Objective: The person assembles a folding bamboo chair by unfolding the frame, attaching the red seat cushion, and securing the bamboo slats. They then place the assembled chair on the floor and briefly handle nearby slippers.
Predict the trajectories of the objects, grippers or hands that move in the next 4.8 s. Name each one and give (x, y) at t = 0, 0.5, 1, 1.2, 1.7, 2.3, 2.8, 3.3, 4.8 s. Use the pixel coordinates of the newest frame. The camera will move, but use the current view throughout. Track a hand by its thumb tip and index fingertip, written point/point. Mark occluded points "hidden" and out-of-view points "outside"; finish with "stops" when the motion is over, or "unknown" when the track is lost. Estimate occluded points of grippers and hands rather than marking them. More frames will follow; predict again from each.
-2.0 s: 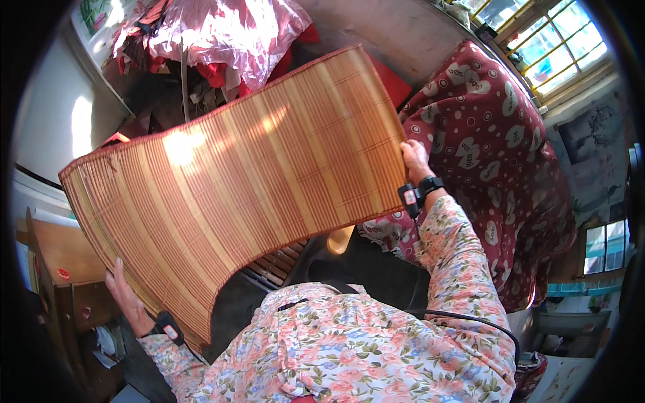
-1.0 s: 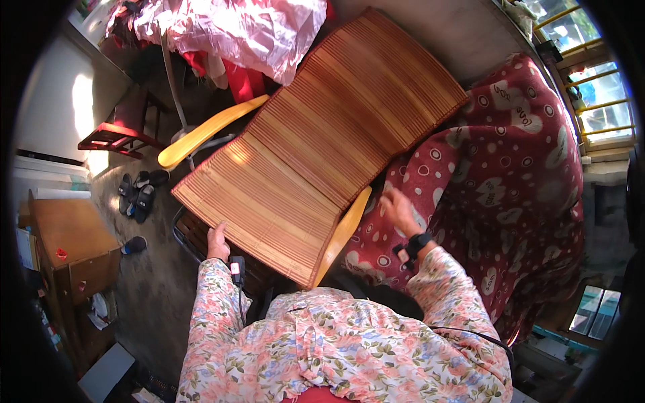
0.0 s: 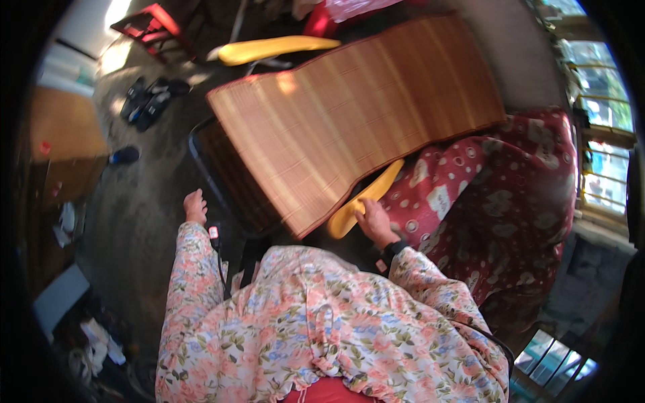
left hand: (199, 189)/(199, 191) (177, 263)/(178, 263) (176, 232)/(178, 231) (165, 238)/(167, 236) (164, 267)/(165, 266) (173, 278)/(173, 276) (163, 290)/(164, 290) (120, 249)/(121, 249) (114, 130)/(117, 126)
right hand: (356, 211)/(361, 200) (284, 185)/(286, 174) (274, 199)/(275, 192) (287, 204)/(288, 197) (332, 236)/(333, 231) (334, 255)/(335, 250) (300, 237)/(302, 233) (214, 206)/(219, 202) (209, 179)/(220, 181)

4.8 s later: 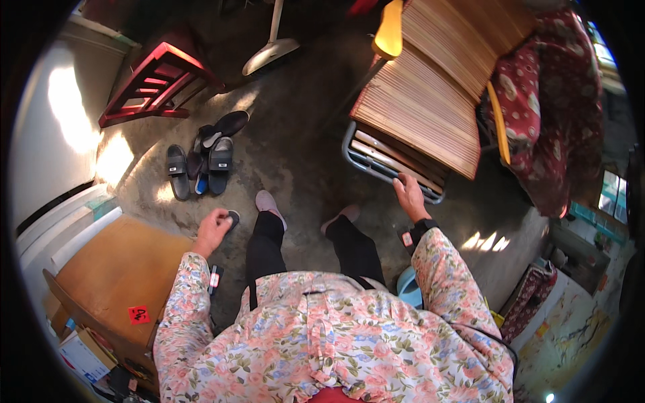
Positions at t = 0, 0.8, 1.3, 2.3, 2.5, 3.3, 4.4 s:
dark cloth shoe with pale insole: (228, 126) (228, 126) (230, 126) (280, 143) (280, 143) (295, 148) (290, 145)
dark cloth shoe with pale insole: (200, 147) (200, 147) (200, 147) (196, 146) (215, 141) (252, 118) (267, 110)
left hand: (228, 220)/(224, 213) (226, 158)/(223, 156) (222, 144)/(218, 133) (211, 127)/(202, 128) (236, 130)/(232, 126) (272, 148)/(268, 144) (268, 141)/(267, 135)
right hand: (396, 181)/(401, 176) (406, 172)/(405, 162) (405, 173)/(410, 160) (383, 180)/(386, 168) (326, 187)/(323, 177) (287, 158)/(288, 155) (317, 173)/(317, 175)

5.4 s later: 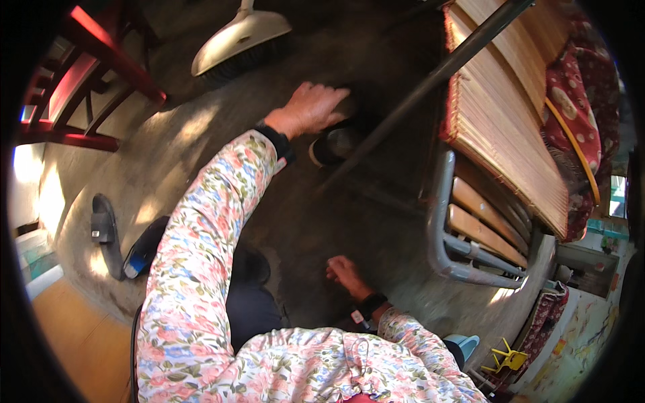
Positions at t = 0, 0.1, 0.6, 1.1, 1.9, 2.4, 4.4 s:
dark slip-on shoe with blue insole: (146, 247) (146, 247) (146, 247) (152, 251) (215, 209) (215, 209) (293, 209)
dark slip-on shoe with blue insole: hidden hidden (184, 328) (184, 328) (176, 328) (136, 274) (249, 184)
left hand: (335, 114)/(336, 96) (311, 111)/(312, 90) (163, 243)/(150, 226) (162, 259)/(155, 257) (163, 313)/(156, 320) (135, 272)/(130, 270) (243, 198)/(236, 192)
right hand: (330, 261)/(328, 262) (330, 260)/(328, 261) (293, 258)/(292, 249) (284, 272)/(284, 263) (300, 260)/(299, 256) (304, 258)/(303, 254) (295, 251)/(291, 244)

